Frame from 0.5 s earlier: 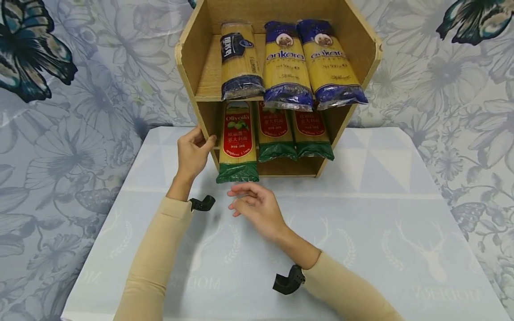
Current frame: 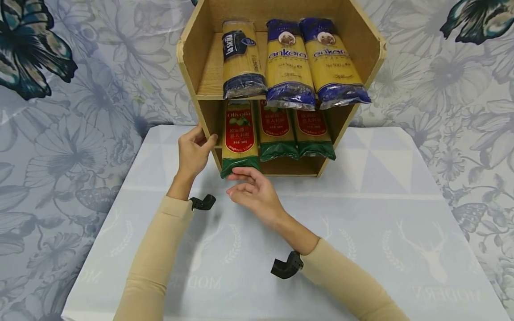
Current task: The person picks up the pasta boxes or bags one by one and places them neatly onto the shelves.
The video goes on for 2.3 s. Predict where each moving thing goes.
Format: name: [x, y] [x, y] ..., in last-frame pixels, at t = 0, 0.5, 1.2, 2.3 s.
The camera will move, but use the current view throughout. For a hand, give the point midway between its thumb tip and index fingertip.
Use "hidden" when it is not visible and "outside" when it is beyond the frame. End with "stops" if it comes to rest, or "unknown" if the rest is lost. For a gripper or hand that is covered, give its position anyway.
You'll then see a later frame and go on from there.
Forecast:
right hand: [230, 183] [231, 173] [230, 164] [244, 177]

